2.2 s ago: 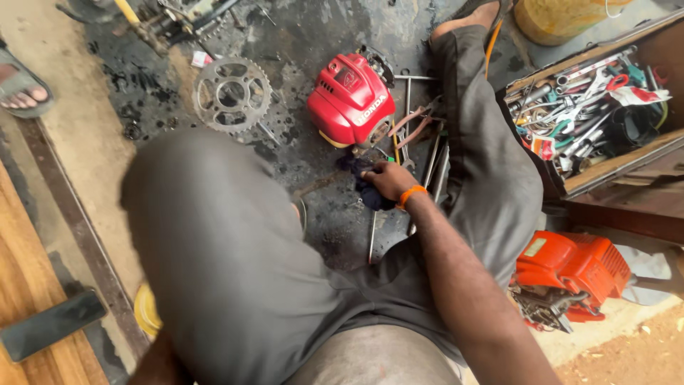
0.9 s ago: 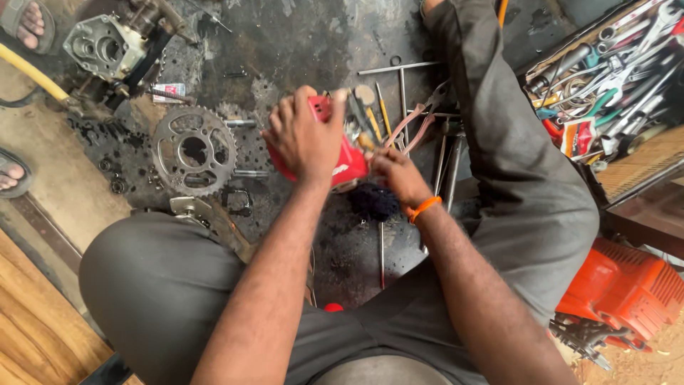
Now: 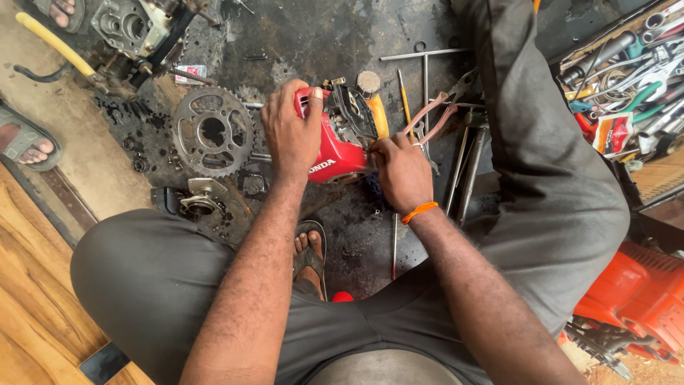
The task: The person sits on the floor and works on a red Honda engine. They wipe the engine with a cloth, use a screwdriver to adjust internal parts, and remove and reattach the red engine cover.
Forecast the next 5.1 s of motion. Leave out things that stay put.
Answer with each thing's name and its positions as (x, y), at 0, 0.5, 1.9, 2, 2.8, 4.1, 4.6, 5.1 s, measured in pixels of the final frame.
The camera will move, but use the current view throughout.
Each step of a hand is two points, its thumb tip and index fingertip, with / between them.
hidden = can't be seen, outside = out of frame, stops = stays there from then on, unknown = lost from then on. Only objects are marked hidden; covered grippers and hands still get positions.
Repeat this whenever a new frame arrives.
red Honda engine: (335, 134) (343, 125) (349, 124) (350, 123) (352, 125) (351, 126) (347, 125) (331, 117)
left hand: (317, 92)/(303, 87) (386, 168)/(348, 102) (350, 149)/(367, 163) (352, 142)/(368, 155) (352, 149)/(351, 174) (386, 158)/(316, 119) (384, 148)/(336, 74) (344, 124)/(297, 55)
right hand: (373, 154)/(376, 151) (398, 147)/(398, 148) (395, 156)/(395, 158) (387, 165)/(388, 164) (378, 166)/(377, 168) (436, 164)/(436, 162) (420, 167)/(424, 163) (411, 178)/(423, 177)

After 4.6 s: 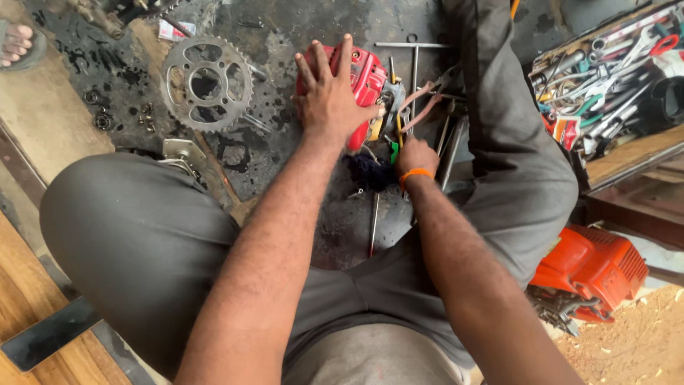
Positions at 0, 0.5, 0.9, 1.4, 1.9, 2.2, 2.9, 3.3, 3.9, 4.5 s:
red Honda engine: (345, 92) (328, 85) (319, 81) (316, 80) (326, 85) (328, 88) (327, 84) (323, 81) stops
long screwdriver with green handle and yellow shaft: (401, 137) (401, 137) (401, 137) (401, 137) (401, 137) (401, 137) (389, 150) (399, 135) (462, 115) (432, 106)
left hand: (380, 115)/(343, 36) (343, 89)/(305, 15) (334, 82)/(291, 13) (329, 79)/(286, 11) (344, 78)/(301, 13) (355, 85)/(311, 17) (345, 80)/(302, 14) (339, 75)/(296, 13) (346, 75)/(300, 12) (347, 75)/(301, 12)
right hand: (404, 147)/(407, 144) (395, 157)/(405, 157) (419, 161)/(420, 161) (450, 112)/(445, 113) (378, 167)/(381, 161) (405, 148)/(407, 145) (385, 146)/(397, 126) (395, 127)/(399, 123) (403, 112)/(401, 99) (389, 109)/(386, 99)

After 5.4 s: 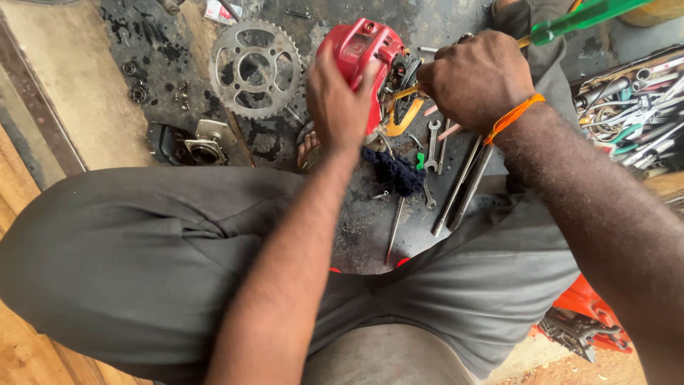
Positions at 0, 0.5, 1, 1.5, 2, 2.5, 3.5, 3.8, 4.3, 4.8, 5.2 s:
long screwdriver with green handle and yellow shaft: (515, 46) (521, 45) (521, 42) (512, 44) (505, 40) (491, 20) (485, 6) (486, 11) (496, 15) (496, 7) (493, 17)
left hand: (375, 64)/(324, 44) (388, 132)/(394, 134) (388, 126)/(386, 124) (383, 117)/(389, 115) (384, 119)/(387, 117) (387, 120)/(386, 120) (372, 124)/(380, 133) (372, 112)/(384, 120) (379, 111)/(382, 111) (380, 115)/(384, 117) (380, 127)/(381, 134)
right hand: (427, 85)/(438, 83) (429, 88)/(439, 86) (427, 85)/(435, 86) (426, 88)/(432, 86) (431, 87)/(434, 83) (419, 75)/(419, 65) (417, 71)/(419, 60) (420, 67)/(420, 62) (416, 77)/(425, 71) (415, 75)/(418, 67) (414, 75)/(418, 68)

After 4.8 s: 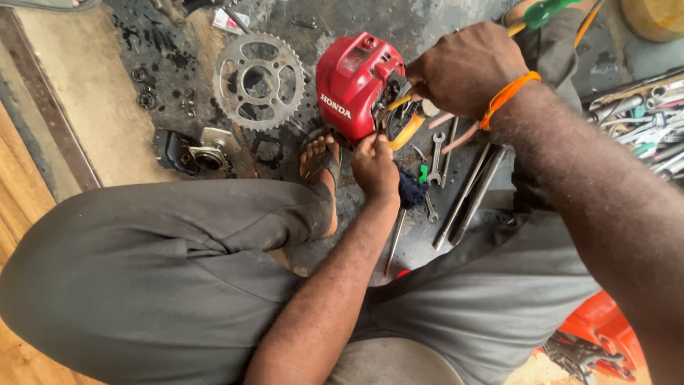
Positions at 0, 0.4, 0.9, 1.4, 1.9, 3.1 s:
long screwdriver with green handle and yellow shaft: (494, 42) (485, 49) (487, 53) (490, 51) (500, 42) (506, 39)
left hand: (381, 130)/(386, 132) (382, 142)/(383, 149) (383, 140)/(388, 142) (337, 138)/(334, 136) (363, 149)/(354, 145) (377, 136)/(387, 139)
right hand: (416, 95)/(420, 87) (415, 95)/(420, 87) (425, 83)/(430, 90) (415, 97)/(432, 89) (422, 91)/(429, 84) (422, 88)/(428, 84)

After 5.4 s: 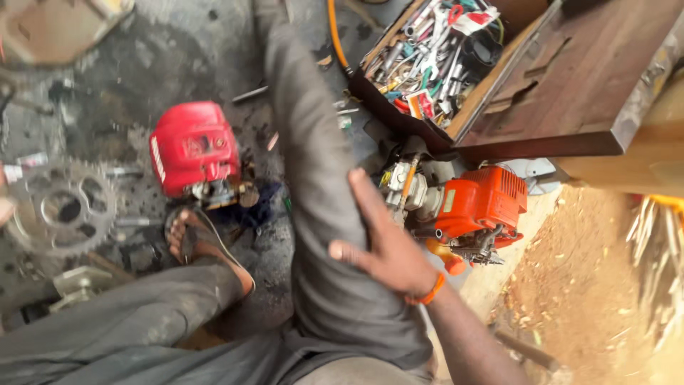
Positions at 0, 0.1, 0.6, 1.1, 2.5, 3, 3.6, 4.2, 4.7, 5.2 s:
T-handle hex key with teal grip: hidden hidden hidden hidden (232, 120) (222, 124) (212, 121) (218, 119) (209, 120) (229, 115)
left hand: (80, 199)/(61, 165) (74, 241)/(88, 214) outside/(91, 297) (11, 271)/(46, 229) (249, 166)/(202, 111) (248, 157)/(217, 109) (248, 154)/(223, 117) outside/(11, 201) (4, 249)/outside (225, 121)/(211, 102)
right hand: (333, 244)/(352, 175) (346, 263)/(344, 204) (381, 58)/(392, 50) (411, 28)/(403, 34) (214, 103)/(234, 83) (204, 92)/(237, 94) (207, 145)/(215, 105) (228, 124)/(221, 101) (230, 113)/(205, 97) (219, 109)/(218, 103)

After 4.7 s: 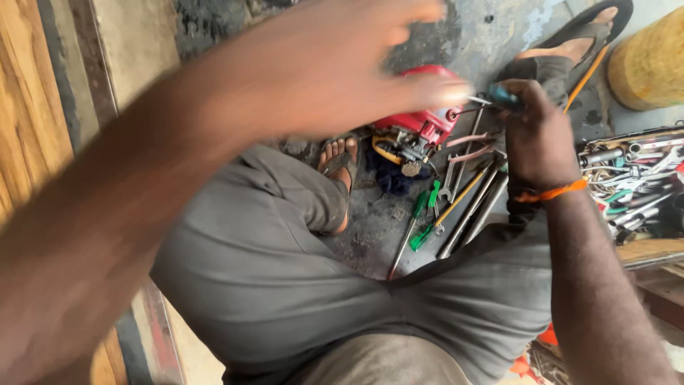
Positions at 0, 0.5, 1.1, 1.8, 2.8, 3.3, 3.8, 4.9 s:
T-handle hex key with teal grip: (489, 103) (489, 109) (499, 103) (500, 104) (509, 106) (504, 104) (502, 105) (486, 120)
left hand: (445, 98)/(424, 11) (471, 109)/(471, 88) (476, 120)/(483, 104) (472, 117)/(473, 107) (466, 115)/(470, 104) (469, 117)/(471, 104) (466, 115)/(465, 109) (410, 96)/(384, 94)
right hand: (512, 111)/(508, 86) (506, 102)/(507, 96) (521, 109)/(523, 83) (519, 109)/(517, 91) (538, 99)/(534, 89) (524, 107)/(512, 88) (524, 100)/(532, 88) (462, 104)/(440, 103)

